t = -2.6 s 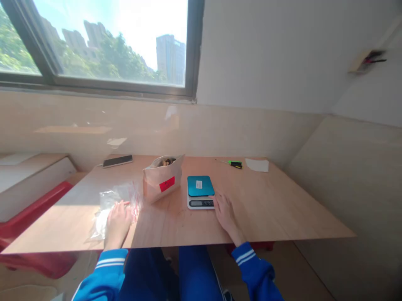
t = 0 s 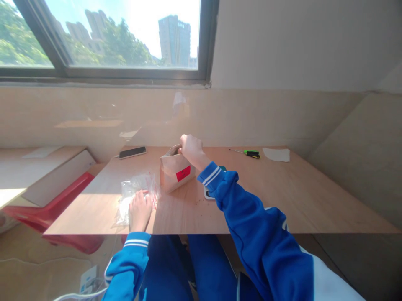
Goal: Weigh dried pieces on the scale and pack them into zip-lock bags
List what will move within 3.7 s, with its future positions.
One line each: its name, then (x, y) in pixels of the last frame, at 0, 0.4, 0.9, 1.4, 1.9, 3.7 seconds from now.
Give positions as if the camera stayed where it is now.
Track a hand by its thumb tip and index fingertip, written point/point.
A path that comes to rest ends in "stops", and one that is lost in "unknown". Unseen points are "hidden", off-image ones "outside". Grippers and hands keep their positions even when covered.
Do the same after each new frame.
kraft paper pouch with red label: (175, 171) (175, 171) (175, 171) (175, 171) (175, 171) (155, 158)
round brown dried slice: hidden hidden (182, 138) (216, 170) (215, 167) (215, 167)
left hand: (147, 196)/(148, 194) (147, 197)/(147, 194) (147, 197)/(148, 194) (147, 197)/(148, 193) (147, 199)/(149, 192) (141, 166)/(145, 165)
right hand: (183, 147)/(182, 146) (180, 150)/(183, 147) (184, 131)/(184, 136) (218, 170)/(216, 172) (233, 195)/(224, 189) unknown

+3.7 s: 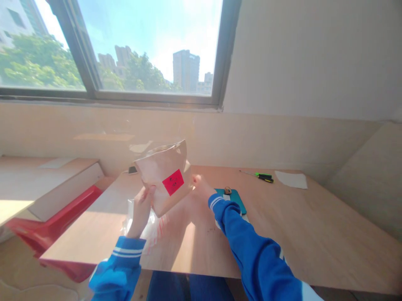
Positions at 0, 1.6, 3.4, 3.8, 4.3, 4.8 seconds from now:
kraft paper pouch with red label: (165, 176) (190, 195) (189, 191) (190, 196) (191, 191) (192, 191)
pale dried slice: hidden hidden hidden hidden (226, 180) (220, 194)
left hand: (153, 188)/(157, 185) (183, 204)/(185, 189) (174, 199)/(181, 191) (176, 201)/(183, 192) (174, 198)/(181, 190) (174, 198)/(182, 191)

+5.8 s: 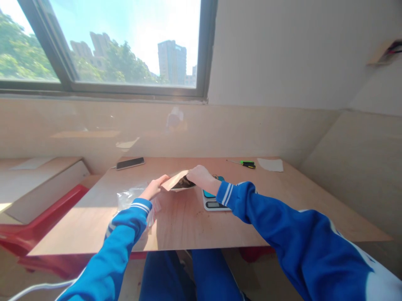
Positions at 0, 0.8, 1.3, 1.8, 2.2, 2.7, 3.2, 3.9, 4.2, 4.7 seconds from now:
kraft paper pouch with red label: (178, 181) (180, 178) (184, 183) (185, 178) (191, 171) stops
clear zip-lock bag: hidden hidden hidden hidden hidden (150, 216) (162, 218) (164, 204) (164, 203) (161, 203)
pale dried slice: hidden (212, 181) (212, 181) (212, 181) (212, 181) (212, 181) (212, 181) (212, 181) (212, 181) (202, 182)
dark dried piece: hidden (207, 170) (225, 179) (227, 183) stops
left hand: (163, 189)/(171, 181) (168, 185)/(170, 179) (167, 184)/(170, 173) (160, 181)/(169, 171) (152, 190)/(153, 184) (161, 237)/(166, 224) (164, 229)/(170, 215) (176, 203)/(178, 195) (171, 204)/(174, 194) (168, 205)/(172, 195)
right hand: (192, 178)/(193, 182) (215, 170)/(214, 171) (228, 181)/(227, 185) (226, 185)/(229, 189) (246, 199)/(242, 204) (245, 238)/(240, 245) (216, 248)/(210, 257) (222, 244)/(217, 252) (199, 196)/(201, 186) (203, 186)/(201, 185)

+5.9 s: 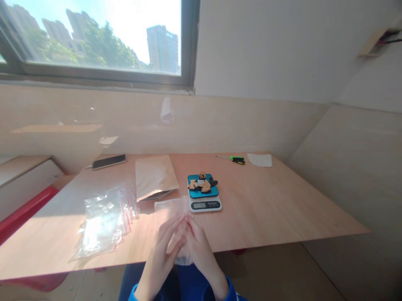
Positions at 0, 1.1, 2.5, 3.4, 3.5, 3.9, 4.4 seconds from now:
clear zip-lock bag: (175, 224) (178, 205) (179, 210) (183, 208) (184, 208) (185, 210) (188, 204)
round brown dried slice: (202, 176) (202, 176) (198, 183) (200, 174) (196, 177) hidden hidden
left hand: (182, 239)/(184, 217) (174, 201)/(166, 192) (175, 206)/(165, 195) (179, 202)/(173, 196) (180, 202)/(176, 197) (175, 207)/(170, 199) (179, 225)/(175, 209)
right hand: (182, 219)/(175, 218) (203, 192)/(202, 181) (190, 187)/(191, 180) (200, 178)/(204, 170) (199, 180)/(199, 170) (199, 185)/(193, 177) (196, 203)/(204, 186)

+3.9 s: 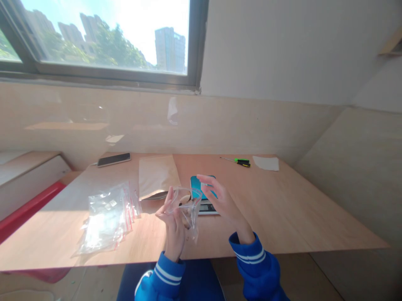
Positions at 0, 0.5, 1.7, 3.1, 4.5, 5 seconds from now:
clear zip-lock bag: (187, 212) (191, 207) (189, 234) (190, 226) (186, 224) (190, 225)
left hand: (177, 209)/(172, 200) (181, 229)/(177, 211) (152, 212)/(159, 218) (162, 215)/(164, 214) (160, 217)/(164, 213) (162, 217)/(161, 217)
right hand: (202, 188)/(197, 178) (198, 206)/(207, 188) (224, 216)/(218, 217) (220, 211)/(215, 207) (211, 212)/(207, 208) (217, 211)/(214, 210)

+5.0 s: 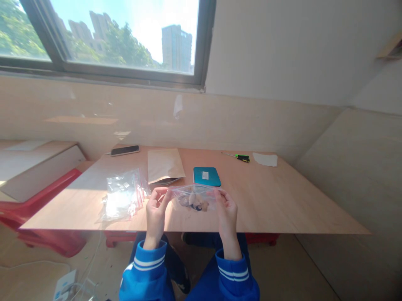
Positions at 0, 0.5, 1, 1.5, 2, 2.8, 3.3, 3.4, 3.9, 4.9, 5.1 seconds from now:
clear zip-lock bag: (193, 200) (192, 201) (194, 201) (195, 202) (195, 204) (192, 200) (191, 201) (191, 201) (189, 202) (187, 206) (186, 206)
right hand: (216, 190)/(213, 191) (214, 190)/(212, 192) (215, 191)/(214, 194) (218, 191)/(214, 192) (221, 192)/(217, 194) (211, 193)/(210, 188) (211, 192)/(209, 191) (211, 192)/(209, 191) (207, 195)/(205, 191) (204, 198)/(203, 198) (203, 198)/(203, 197)

